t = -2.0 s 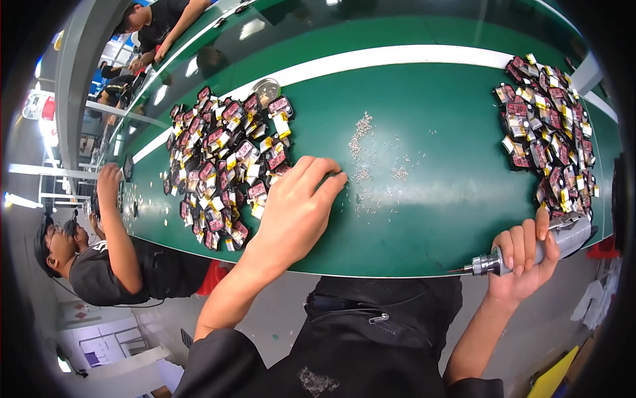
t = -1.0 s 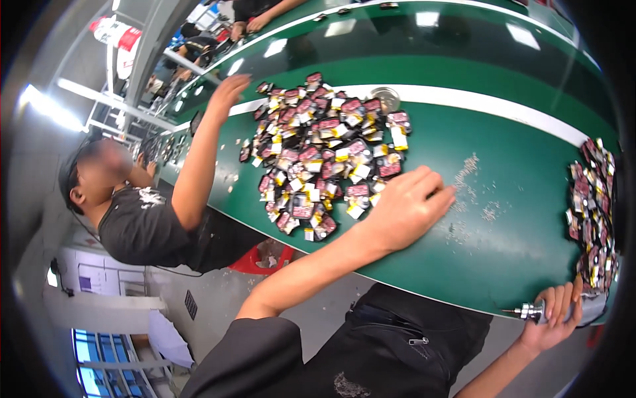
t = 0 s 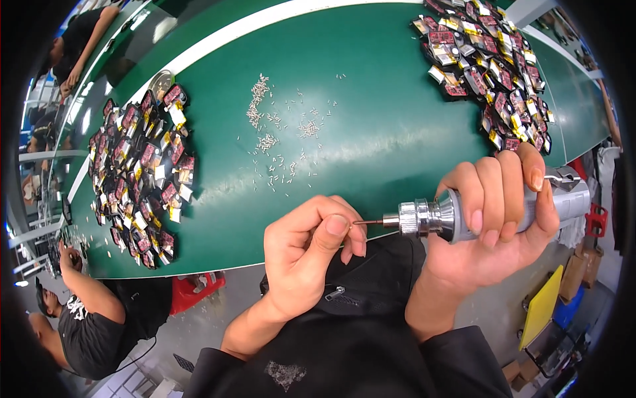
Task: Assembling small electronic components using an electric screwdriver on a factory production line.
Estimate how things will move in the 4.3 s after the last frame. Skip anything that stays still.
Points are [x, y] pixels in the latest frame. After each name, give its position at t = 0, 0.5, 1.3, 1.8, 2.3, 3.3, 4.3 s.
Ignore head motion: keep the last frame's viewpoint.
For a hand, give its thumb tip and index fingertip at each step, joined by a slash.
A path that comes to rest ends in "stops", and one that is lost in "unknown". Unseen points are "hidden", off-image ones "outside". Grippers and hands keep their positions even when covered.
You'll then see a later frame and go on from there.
grey electric screwdriver: [492, 212] [491, 204] [513, 210] [514, 201] [503, 187] [507, 203] [473, 230]
black watch case with red circuit board: hidden hidden outside outside outside [427, 153] [429, 187]
left hand: [338, 214]/[356, 233] [342, 210]/[358, 231] [383, 213]/[387, 218] [366, 169]/[374, 158] outside [396, 189]/[425, 142] [390, 213]/[415, 183]
right hand: [552, 185]/[540, 182] [542, 178]/[530, 175] [538, 184]/[529, 190] [529, 184]/[520, 186] [500, 179]/[491, 174] [516, 192]/[504, 194] [457, 220]/[446, 217]

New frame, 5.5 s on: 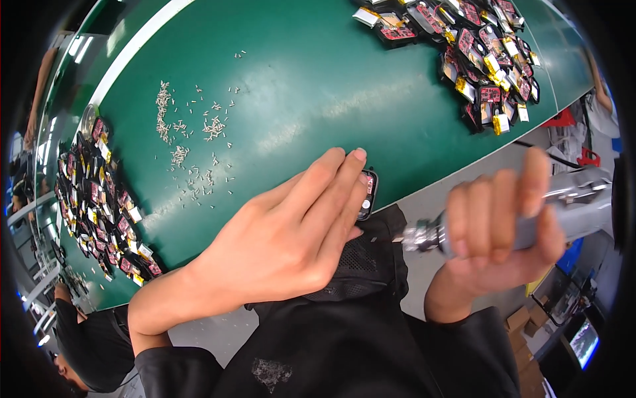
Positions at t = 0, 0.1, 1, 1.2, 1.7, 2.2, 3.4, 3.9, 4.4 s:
grey electric screwdriver: [512, 221] [521, 208] [524, 185] [529, 178] [560, 200] [489, 158] [554, 202] [552, 177] [547, 65]
blue plastic tray: hidden hidden hidden hidden hidden hidden hidden [122, 145] [188, 104]
black watch case with red circuit board: [365, 194] [361, 194] [360, 198] [365, 203] [319, 213] hidden hidden hidden hidden
left hand: [328, 218]/[356, 179] [320, 209]/[345, 174] [320, 234]/[341, 191] [336, 224]/[354, 187] [306, 217]/[333, 176] [95, 245]/[76, 237] outside [125, 294]/[105, 236] [145, 257]/[112, 194]
right hand: [553, 214]/[534, 205] [581, 196]/[563, 182] [500, 186]/[480, 179] [483, 191]/[463, 189] [548, 232]/[530, 215] [495, 143]/[479, 137] [566, 193]/[558, 168] [559, 163]/[549, 135] [541, 59]/[540, 58]

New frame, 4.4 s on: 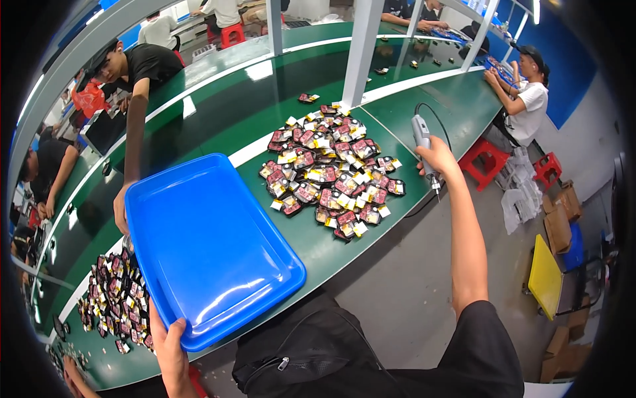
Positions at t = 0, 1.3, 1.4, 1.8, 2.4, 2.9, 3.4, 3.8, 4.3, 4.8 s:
grey electric screwdriver: [426, 151] [409, 146] stops
blue plastic tray: [212, 249] [204, 243] [204, 243] [207, 238] [208, 238] [201, 243] [205, 239] [208, 237] [200, 239] [212, 241]
handful of watch cases: hidden [305, 162] [305, 162] [293, 157] [237, 228] [237, 228] hidden hidden hidden hidden
handful of watch cases: hidden hidden hidden hidden [276, 167] [279, 168] [203, 225] [207, 243] [207, 243] hidden
handful of watch cases: hidden hidden hidden hidden hidden [259, 124] [259, 124] [259, 124] [261, 134] [201, 223]
left hand: [177, 321]/[156, 287] [191, 311]/[167, 278] [191, 308]/[168, 275] [199, 305]/[178, 273] [197, 312]/[177, 277] [190, 310]/[172, 282] [194, 309]/[175, 277] [197, 310]/[178, 280] [196, 307]/[176, 277] [194, 315]/[176, 285]
right hand: [419, 152]/[423, 149] [301, 182]/[291, 156] [303, 178]/[291, 157] [283, 172]/[277, 153] [296, 187]/[257, 151] [284, 177]/[264, 163] [205, 248]/[180, 217] [267, 137]/[277, 110] [274, 137]/[273, 132] [205, 192]/[200, 177]

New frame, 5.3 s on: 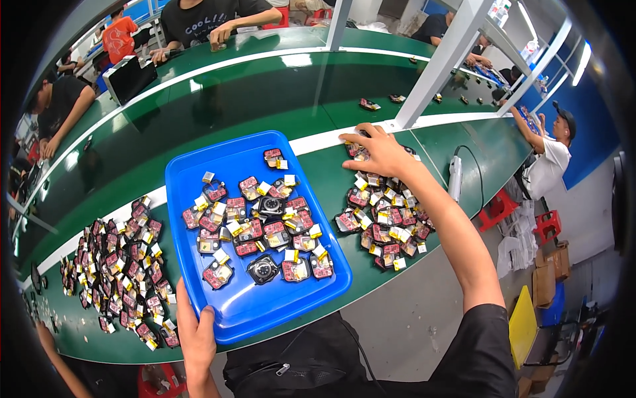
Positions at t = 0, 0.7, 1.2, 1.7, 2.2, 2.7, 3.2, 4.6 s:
blue plastic tray: [254, 236] [255, 237] [256, 235] [258, 234] [256, 235] [256, 233] [264, 231] [264, 226]
handful of watch cases: [362, 150] [338, 138] [248, 203] hidden hidden hidden hidden hidden
handful of watch cases: hidden hidden [382, 161] [360, 175] [362, 152] [226, 196] [234, 237] hidden
left hand: [205, 311]/[187, 273] [214, 304]/[194, 267] [210, 308]/[192, 271] [210, 306]/[194, 268] [217, 300]/[198, 265] [216, 300]/[198, 264] [215, 299]/[198, 264] [204, 292]/[190, 258]
right hand: [349, 170]/[346, 137] [337, 135]/[337, 130] [291, 188]/[287, 155] [353, 183]/[353, 163] [363, 158]/[357, 143] [231, 201]/[221, 189] [332, 173]/[346, 142] [367, 254]/[375, 204]

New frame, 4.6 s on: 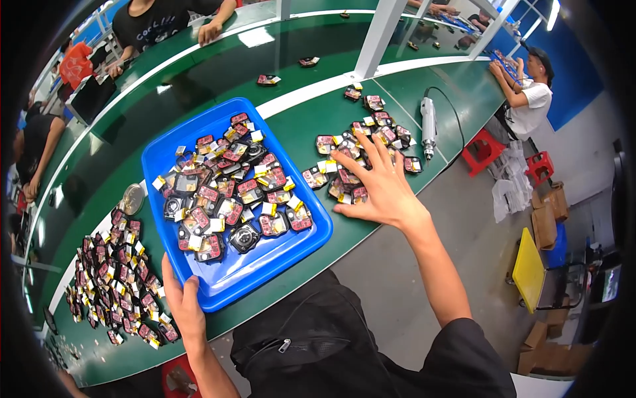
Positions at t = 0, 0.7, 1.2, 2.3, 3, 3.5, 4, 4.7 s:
grey electric screwdriver: [428, 125] [428, 125] [428, 125] [428, 125] [428, 125] [439, 131] [481, 180] [442, 243]
blue plastic tray: [234, 202] [234, 202] [229, 201] [230, 195] [187, 112] [193, 59] [215, 19] [215, 19]
black watch case with red circuit board: hidden hidden hidden hidden hidden [218, 103] [213, 109] [233, 156]
handful of watch cases: [350, 181] [324, 133] [322, 123] [213, 198] hidden hidden hidden hidden
left hand: [190, 280]/[171, 250] [198, 273]/[179, 242] [202, 274]/[183, 243] [202, 270]/[185, 236] [133, 191]/[122, 159] [137, 96]/[144, 85] [220, 116]/[213, 100] [284, 105]/[294, 86]
right hand: [342, 209]/[339, 155] [324, 145]/[322, 117] [318, 132]/[322, 111] [355, 193]/[352, 181] [429, 177]/[418, 172] [434, 124]/[442, 129] [491, 166]/[484, 144] [450, 229]/[436, 206]

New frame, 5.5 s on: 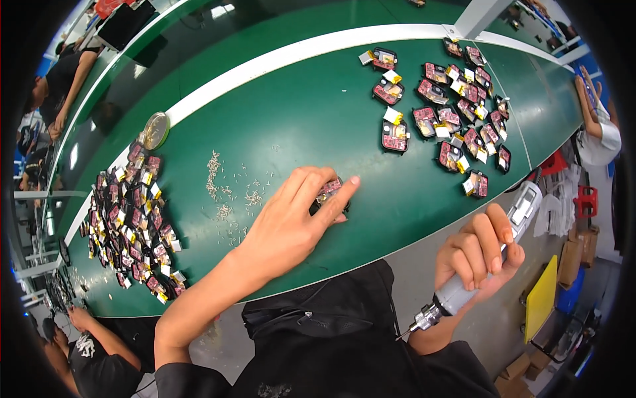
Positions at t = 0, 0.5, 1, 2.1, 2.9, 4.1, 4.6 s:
grey electric screwdriver: [479, 264] [430, 269] [441, 273] [441, 267] [448, 273] [400, 274] [398, 262]
black watch case with red circuit board: [332, 197] [330, 197] [330, 197] [330, 197] [330, 197] [356, 238] [355, 244]
left hand: [332, 219]/[355, 183] [270, 157]/[276, 138] [269, 148]/[271, 141] [325, 268]/[332, 276] [345, 265]/[341, 269] [336, 253]/[343, 231] [333, 261]/[345, 237]
right hand: [519, 245]/[508, 240] [465, 256]/[438, 229] [467, 259]/[451, 243] [518, 249]/[506, 245] [519, 267]/[510, 258] [404, 265]/[393, 266] [407, 264]/[394, 263]

